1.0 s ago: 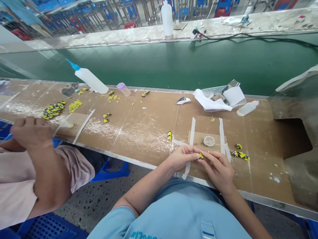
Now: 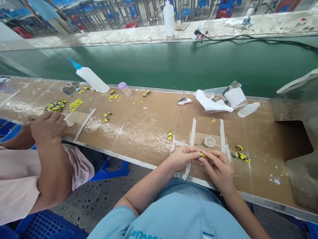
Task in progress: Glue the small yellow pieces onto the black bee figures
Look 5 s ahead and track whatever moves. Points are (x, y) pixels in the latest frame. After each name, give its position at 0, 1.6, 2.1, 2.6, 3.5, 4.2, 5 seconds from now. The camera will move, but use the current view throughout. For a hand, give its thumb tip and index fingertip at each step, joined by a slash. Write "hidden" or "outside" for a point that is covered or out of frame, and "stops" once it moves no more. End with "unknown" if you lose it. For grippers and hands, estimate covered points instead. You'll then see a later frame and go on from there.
black and yellow bee figure: (203, 155) (203, 164) (204, 163) (203, 158) (234, 153) hidden hidden
black and yellow bee figure: (170, 133) (170, 133) (170, 133) (170, 133) (170, 135) (182, 139) (198, 144)
left hand: (202, 155)/(206, 156) (200, 166)/(203, 160) (199, 165)/(204, 159) (203, 156)/(205, 153) (170, 138)/(173, 136) (167, 134)/(173, 134) (200, 147)/(199, 142)

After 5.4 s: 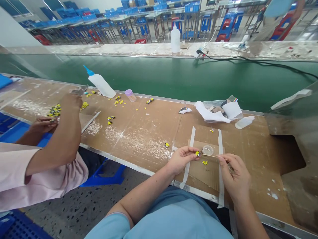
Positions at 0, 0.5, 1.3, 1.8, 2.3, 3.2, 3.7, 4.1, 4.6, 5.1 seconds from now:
thin glue applicator stick: (209, 156) (206, 157) (215, 153) (216, 155) (207, 156) (215, 152) stops
small yellow piece: hidden hidden hidden hidden hidden hidden (206, 162) (205, 161) (198, 160) (198, 161)
right hand: (221, 159)/(217, 158) (214, 159)/(210, 158) (221, 155)/(219, 155) (226, 158)/(222, 158) (218, 159)/(214, 158) (222, 154)/(219, 154) (208, 163)/(204, 160) (208, 161)/(203, 161) (200, 164)/(198, 162) (201, 164)/(199, 163)

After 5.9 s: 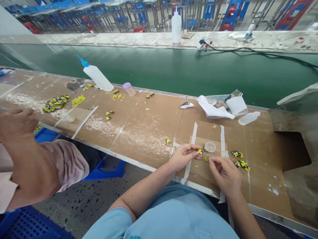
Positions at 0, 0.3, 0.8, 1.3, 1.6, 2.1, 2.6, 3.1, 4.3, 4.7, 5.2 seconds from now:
small yellow piece: (196, 166) (198, 164) (202, 159) (200, 157) (201, 157) hidden hidden hidden hidden hidden hidden
left hand: (202, 153)/(202, 150) (201, 153)/(201, 149) (203, 156)/(202, 151) (203, 156)/(201, 152) (203, 156)/(201, 151) (203, 155)/(200, 151) (203, 155)/(203, 152) (205, 160)/(205, 156) (205, 159)/(203, 156) (204, 159)/(203, 155) (204, 159)/(200, 156)
right hand: (211, 160)/(210, 162) (197, 168)/(197, 168) (203, 164)/(202, 163) (202, 160)/(200, 161) (204, 160)/(200, 161) (204, 161)/(200, 159) (208, 159)/(206, 158) (206, 160)/(205, 161) (206, 162)/(204, 160) (206, 161)/(204, 158) (205, 162)/(202, 157)

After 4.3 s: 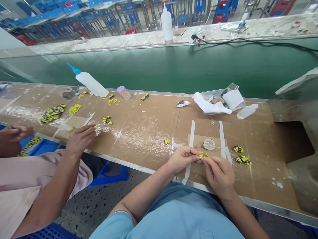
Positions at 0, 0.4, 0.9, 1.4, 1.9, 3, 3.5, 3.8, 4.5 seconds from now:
black and yellow bee figure: (201, 156) (201, 155) (200, 156) (201, 155) (200, 159) (202, 157) (219, 160) (236, 156) hidden
black and yellow bee figure: (166, 142) (166, 142) (166, 142) (166, 142) (166, 142) (166, 142) (166, 142) (174, 143) (195, 147)
left hand: (203, 158)/(202, 155) (203, 158)/(202, 154) (203, 158)/(199, 155) (201, 155)/(203, 153) (202, 159)/(202, 158) (200, 153)/(204, 157) (204, 161)/(206, 158) (172, 145)/(176, 142) (198, 151)/(196, 145)
right hand: (206, 161)/(203, 159) (206, 159)/(203, 157) (205, 160)/(201, 156) (204, 159)/(201, 154) (202, 162)/(200, 159) (202, 160)/(202, 155) (216, 163)/(217, 158) (233, 159)/(237, 155) (219, 149)/(218, 149)

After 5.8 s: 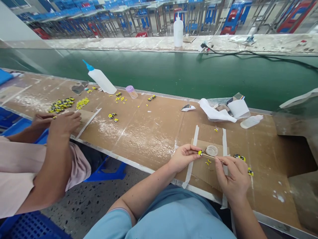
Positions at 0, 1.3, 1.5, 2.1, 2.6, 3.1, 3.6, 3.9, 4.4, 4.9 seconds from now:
thin glue applicator stick: (209, 156) (211, 156) (211, 156) (220, 156) (211, 156) (222, 155) stops
right hand: (217, 159)/(216, 159) (223, 158)/(220, 160) (223, 159)/(220, 160) (230, 158)/(227, 160) (223, 159)/(221, 160) (231, 157)/(228, 158) (213, 165)/(212, 166) (212, 164)/(208, 164) (210, 165)/(207, 165) (208, 164)/(209, 162)

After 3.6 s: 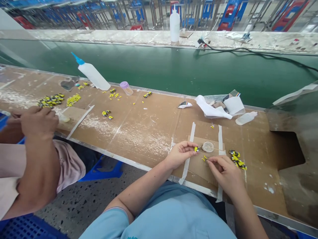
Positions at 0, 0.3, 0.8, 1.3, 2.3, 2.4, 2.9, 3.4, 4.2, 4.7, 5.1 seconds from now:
black and yellow bee figure: (196, 149) (197, 150) (196, 149) (196, 149) (197, 151) (197, 150) (197, 151) (199, 154) stops
small yellow piece: (206, 158) (204, 160) (204, 157) (204, 157) (198, 155) (198, 155) (197, 155) hidden hidden hidden hidden
left hand: (199, 153)/(197, 148) (199, 153)/(198, 148) (198, 153)/(197, 147) (199, 153)/(197, 147) (199, 155)/(197, 149) (198, 155)/(197, 149) (198, 155)/(196, 149) (201, 158)/(199, 151) (201, 159)/(201, 154) stops
right hand: (209, 161)/(208, 163) (208, 161)/(204, 160) (206, 161)/(203, 162) (204, 160)/(205, 159) (200, 158)/(198, 159) (200, 156)/(199, 159) (199, 158)/(199, 158) (201, 161)/(197, 159) (204, 160)/(201, 158) (205, 160)/(201, 157) (203, 163)/(198, 159)

